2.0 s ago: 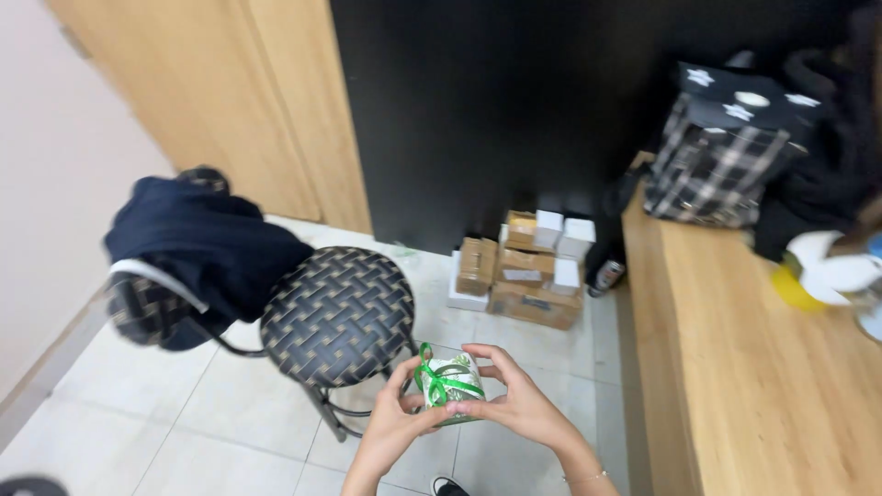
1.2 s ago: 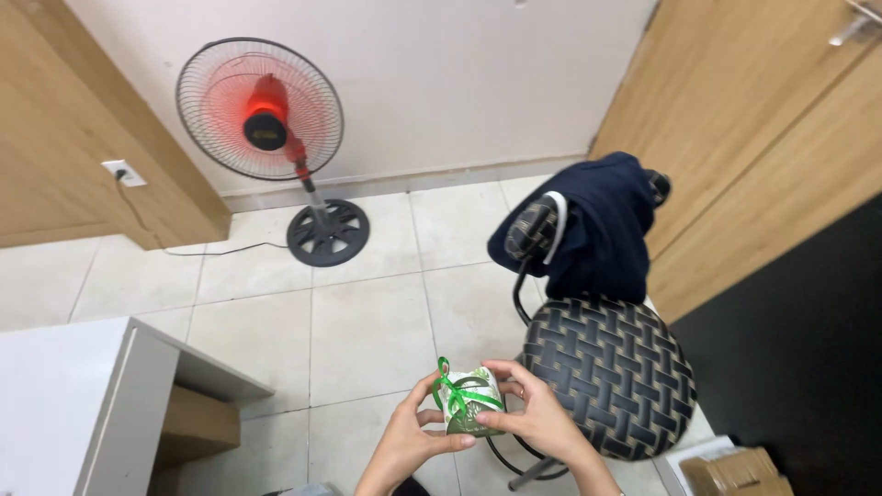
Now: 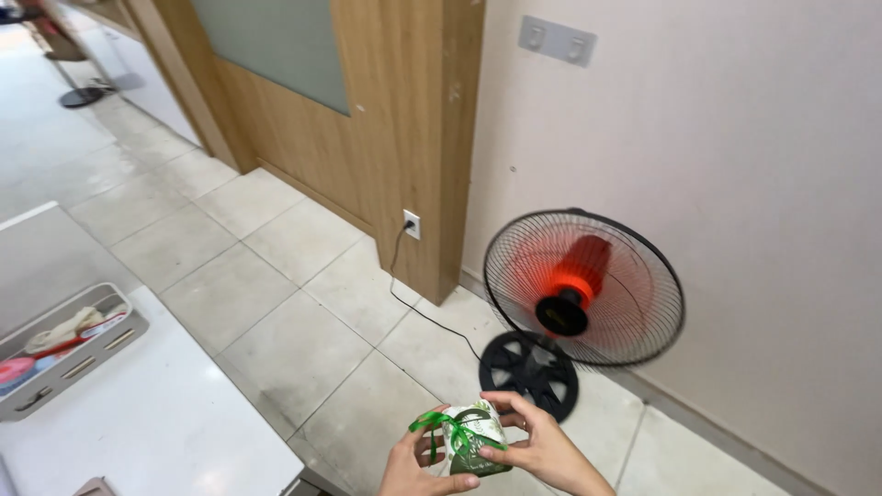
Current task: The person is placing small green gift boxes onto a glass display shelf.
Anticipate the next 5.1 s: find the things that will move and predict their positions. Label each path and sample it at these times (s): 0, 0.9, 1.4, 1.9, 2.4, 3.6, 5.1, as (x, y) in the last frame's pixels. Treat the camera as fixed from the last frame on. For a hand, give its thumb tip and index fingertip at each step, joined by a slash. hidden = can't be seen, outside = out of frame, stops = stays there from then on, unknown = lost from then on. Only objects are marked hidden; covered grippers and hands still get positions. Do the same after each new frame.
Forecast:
small green and white gift box with ribbon: (473, 438) (301, 214) (241, 143) (195, 108) (136, 69) (43, 19) outside
left hand: (471, 477)/(448, 409) (305, 225)/(285, 218) (251, 154)/(225, 154) (203, 126)/(180, 123) (144, 96)/(134, 97) (49, 38)/(41, 44) outside
right hand: (481, 453)/(477, 394) (305, 197)/(304, 201) (236, 130)/(239, 133) (190, 97)/(194, 100) (139, 69)/(142, 70) (48, 21)/(51, 21) outside

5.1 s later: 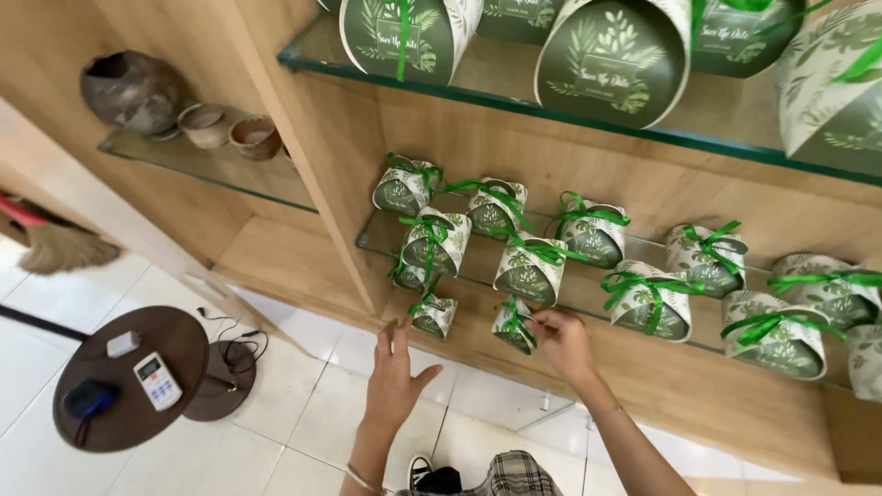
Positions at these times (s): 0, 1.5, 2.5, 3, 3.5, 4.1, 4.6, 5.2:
small green and white gift box with ribbon: (515, 327) hidden (487, 314) hidden hidden hidden hidden hidden
left hand: (441, 367)/(407, 315) (426, 327)/(434, 299) outside/(592, 456) outside outside outside outside unknown
right hand: (529, 326)/(531, 321) (485, 290)/(485, 277) outside outside outside outside unknown

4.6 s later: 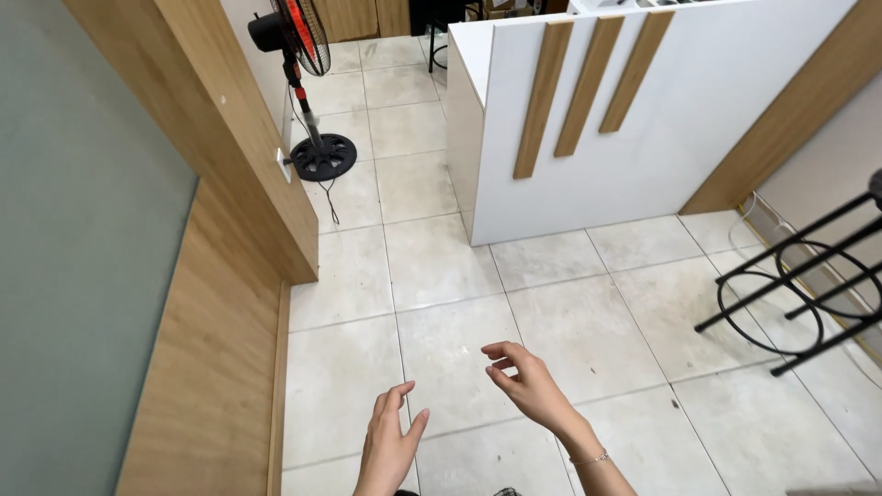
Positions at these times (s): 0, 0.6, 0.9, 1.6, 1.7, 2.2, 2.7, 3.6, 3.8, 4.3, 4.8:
left hand: (424, 413)/(410, 389) (363, 189)/(360, 182) (361, 135)/(358, 128) (369, 48)/(366, 45) (372, 36)/(370, 34) outside outside outside outside outside outside
right hand: (488, 367)/(483, 355) (403, 176)/(406, 173) (400, 127)/(403, 125) (405, 34)/(406, 39) (407, 29)/(409, 33) outside outside outside outside outside outside

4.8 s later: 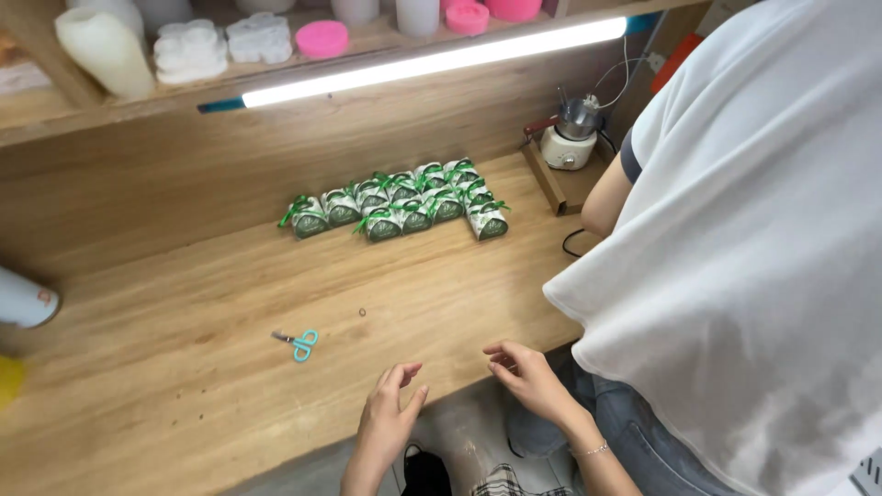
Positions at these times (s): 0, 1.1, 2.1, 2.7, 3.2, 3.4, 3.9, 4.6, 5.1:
small green and white gift box with ribbon: (487, 220) (478, 225) (375, 339) (333, 465) outside outside outside outside outside
left hand: (426, 389)/(417, 369) (375, 333)/(364, 321) (399, 338)/(334, 324) (364, 443)/(306, 477) outside outside outside outside outside
right hand: (490, 367)/(486, 353) (484, 215)/(481, 208) (372, 326)/(360, 323) (325, 451)/(312, 456) outside outside outside outside outside

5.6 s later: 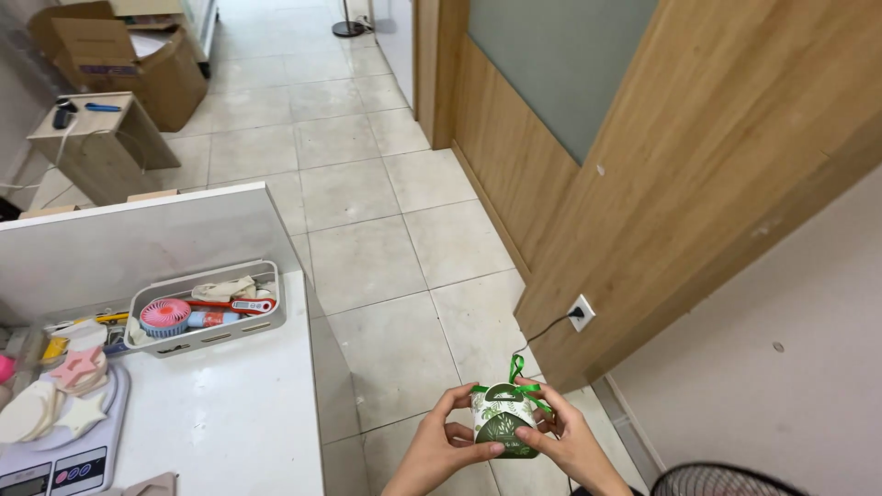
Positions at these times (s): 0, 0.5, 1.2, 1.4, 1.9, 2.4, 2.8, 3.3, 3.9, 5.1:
small green and white gift box with ribbon: (504, 420) (466, 271) (409, 102) (402, 73) (373, 26) outside outside outside outside outside
left hand: (500, 447)/(478, 386) (465, 288)/(441, 261) (411, 118)/(394, 105) (403, 92)/(387, 82) (374, 41)/(365, 32) (351, 2)/outside outside outside outside outside
right hand: (516, 429)/(516, 382) (474, 271)/(471, 249) (412, 95)/(415, 82) (403, 59)/(404, 47) (376, 15)/(375, 14) outside outside outside outside outside

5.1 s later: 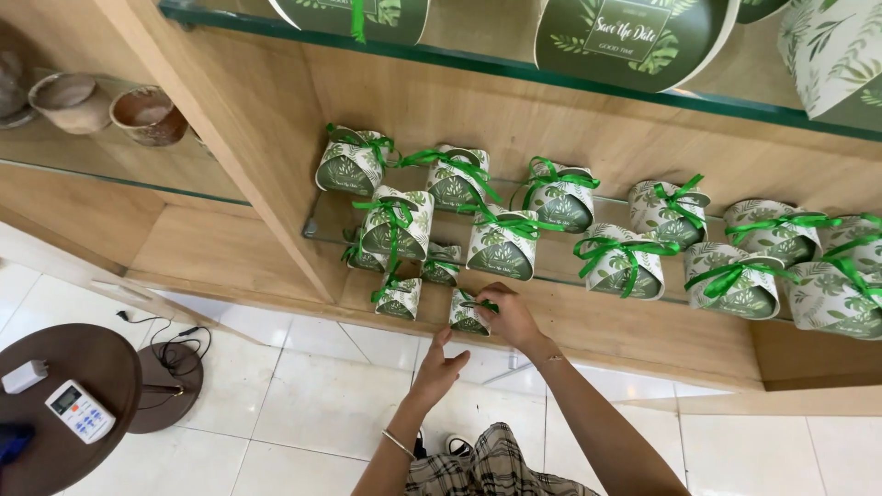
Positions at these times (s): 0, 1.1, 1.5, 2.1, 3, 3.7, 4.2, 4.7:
left hand: (468, 354)/(445, 326) (446, 353)/(440, 332) (510, 418)/(513, 404) outside outside outside outside outside
right hand: (477, 310)/(478, 301) (483, 311)/(498, 289) (558, 412)/(569, 401) outside outside outside outside outside

